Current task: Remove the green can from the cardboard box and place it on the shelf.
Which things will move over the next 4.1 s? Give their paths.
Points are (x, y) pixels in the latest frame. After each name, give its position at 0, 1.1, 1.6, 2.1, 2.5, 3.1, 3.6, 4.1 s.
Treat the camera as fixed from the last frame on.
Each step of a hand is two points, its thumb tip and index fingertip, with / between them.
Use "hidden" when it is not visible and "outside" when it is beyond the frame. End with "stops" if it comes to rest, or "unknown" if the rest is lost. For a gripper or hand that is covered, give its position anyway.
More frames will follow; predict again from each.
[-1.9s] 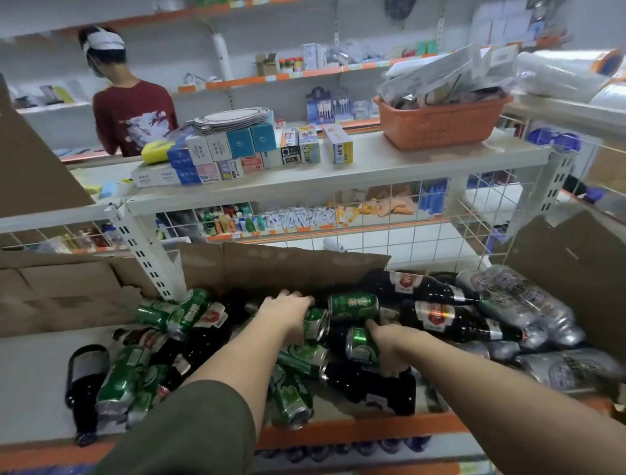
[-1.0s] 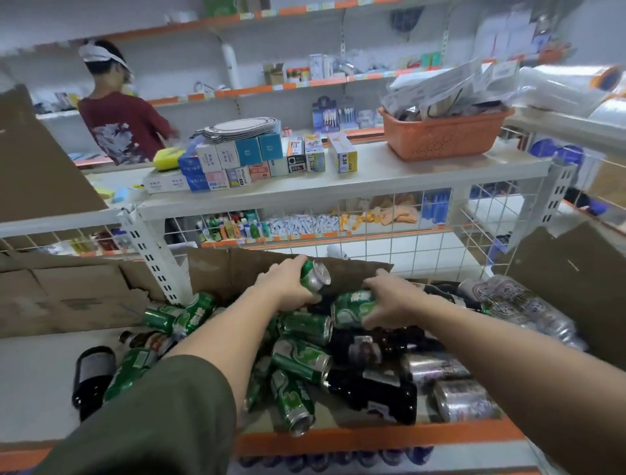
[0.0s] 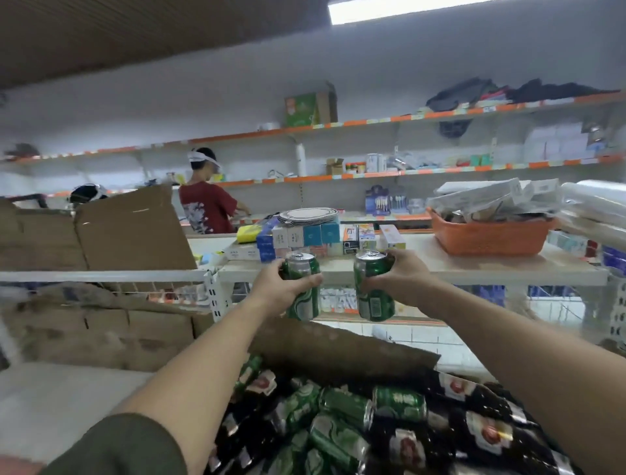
green can: (302, 287) outside outside outside outside outside (4, 356) (8, 352)
green can: (374, 286) outside outside outside outside outside (10, 352) (11, 352)
left hand: (325, 276)/(306, 265) outside outside outside outside outside/(3, 349) (5, 364)/(20, 349) (7, 365)/(23, 345)
right hand: (363, 290)/(370, 269) outside outside outside outside outside/(23, 341) (7, 363)/(32, 342) (3, 365)/(34, 340)

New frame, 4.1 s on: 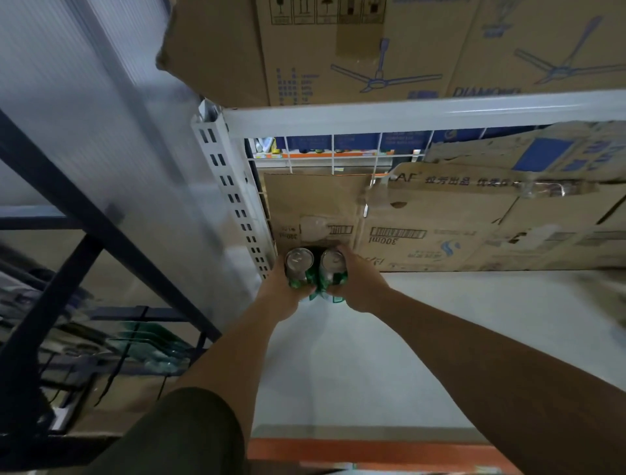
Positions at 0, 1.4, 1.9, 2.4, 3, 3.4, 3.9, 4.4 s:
green can: (300, 271) hidden hidden hidden hidden hidden hidden (322, 281)
left hand: (316, 290)/(298, 255) outside unknown
right hand: (324, 294)/(332, 246) outside unknown

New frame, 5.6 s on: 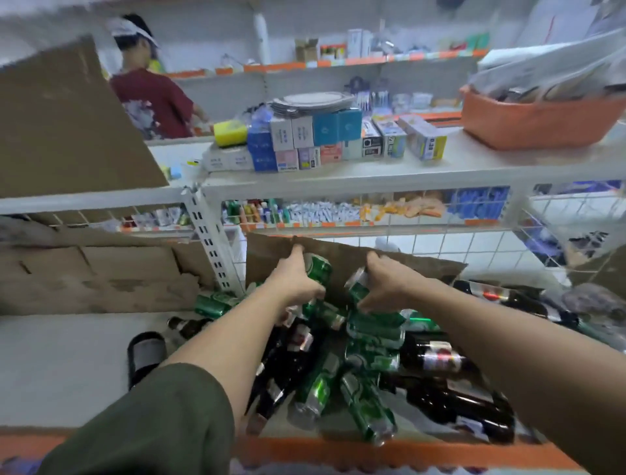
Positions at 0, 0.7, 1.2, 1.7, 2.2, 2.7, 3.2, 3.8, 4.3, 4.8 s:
green can: (316, 271) (267, 170) outside outside outside outside outside outside outside outside
green can: (360, 286) (334, 165) (11, 305) outside outside outside outside outside outside outside
left hand: (324, 289)/(300, 241) (287, 183)/(239, 158) outside outside outside outside outside outside outside outside
right hand: (355, 304)/(366, 264) (312, 167)/(330, 143) outside outside outside outside outside outside outside outside

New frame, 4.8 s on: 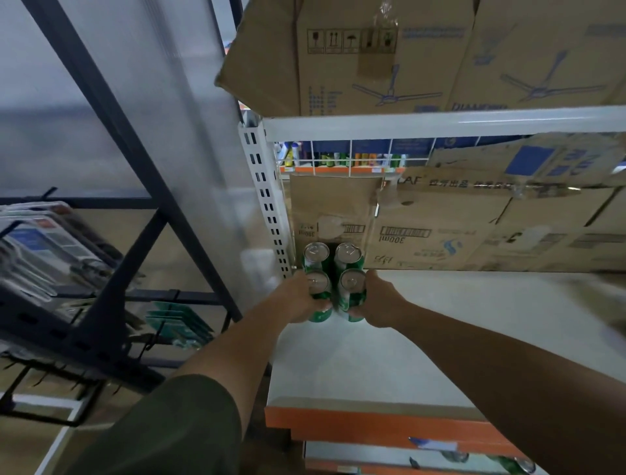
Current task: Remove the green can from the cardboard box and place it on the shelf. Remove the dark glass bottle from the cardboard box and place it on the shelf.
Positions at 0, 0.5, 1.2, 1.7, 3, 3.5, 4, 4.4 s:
green can: (318, 296) (319, 294) hidden hidden (322, 280) stops
left hand: (336, 310)/(318, 283) (331, 305)/(316, 282) (462, 301)/(434, 280) outside/(623, 290) outside/(614, 283) outside outside outside
right hand: (348, 310)/(364, 283) (347, 312)/(360, 280) (600, 378)/outside outside outside outside outside unknown

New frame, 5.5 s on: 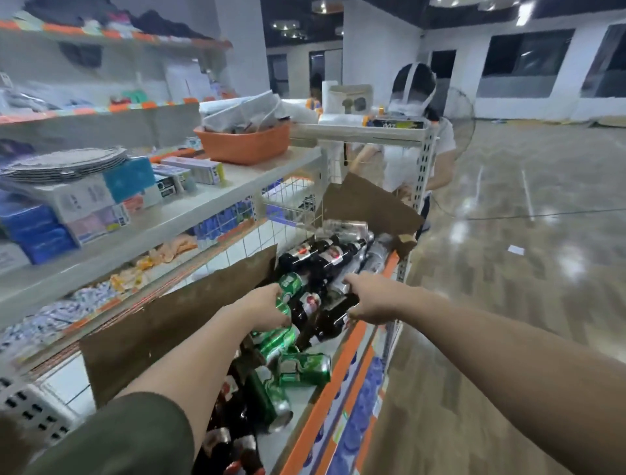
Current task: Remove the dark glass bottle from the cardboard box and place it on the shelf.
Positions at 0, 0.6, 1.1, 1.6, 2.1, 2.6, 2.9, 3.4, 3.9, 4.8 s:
green can: hidden (267, 320) (267, 320) (270, 318) (190, 285) outside hidden hidden hidden hidden
green can: (291, 286) (291, 286) (291, 286) (282, 286) (257, 257) (135, 401) hidden hidden hidden hidden
left hand: (289, 320)/(282, 295) (240, 285)/(218, 271) (259, 313)/(234, 307) (280, 326)/(251, 309) (222, 285)/(171, 296) outside unknown
right hand: (350, 311)/(347, 283) (281, 271)/(271, 257) (289, 286)/(268, 283) (291, 293)/(267, 283) (255, 262)/(243, 264) (126, 404)/(114, 405) unknown

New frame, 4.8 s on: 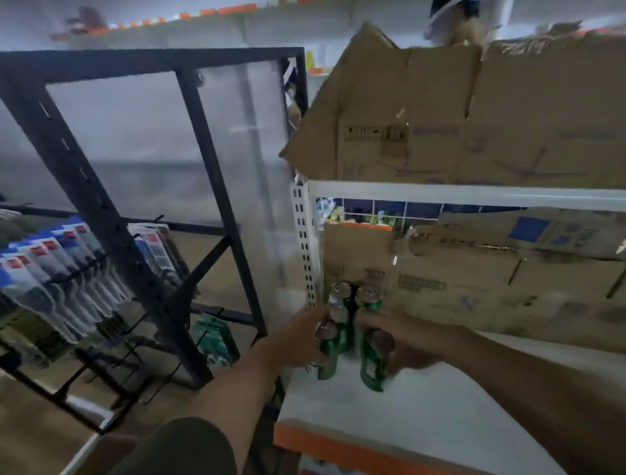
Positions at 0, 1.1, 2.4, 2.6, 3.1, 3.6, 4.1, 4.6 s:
green can: (376, 358) (364, 359) (359, 358) (361, 357) (362, 358) (360, 357) (361, 359) hidden
left hand: (327, 360)/(328, 318) (334, 370)/(330, 343) (314, 365)/(326, 339) (318, 366)/(329, 337) (336, 372)/(336, 346) (333, 371)/(333, 350) (330, 341)/(326, 336) (588, 368)/(583, 342)
right hand: (383, 373)/(360, 333) (350, 363)/(368, 351) (348, 364)/(362, 351) (349, 363)/(364, 349) (350, 363)/(363, 347) (345, 362)/(358, 350) (352, 362)/(392, 329) outside

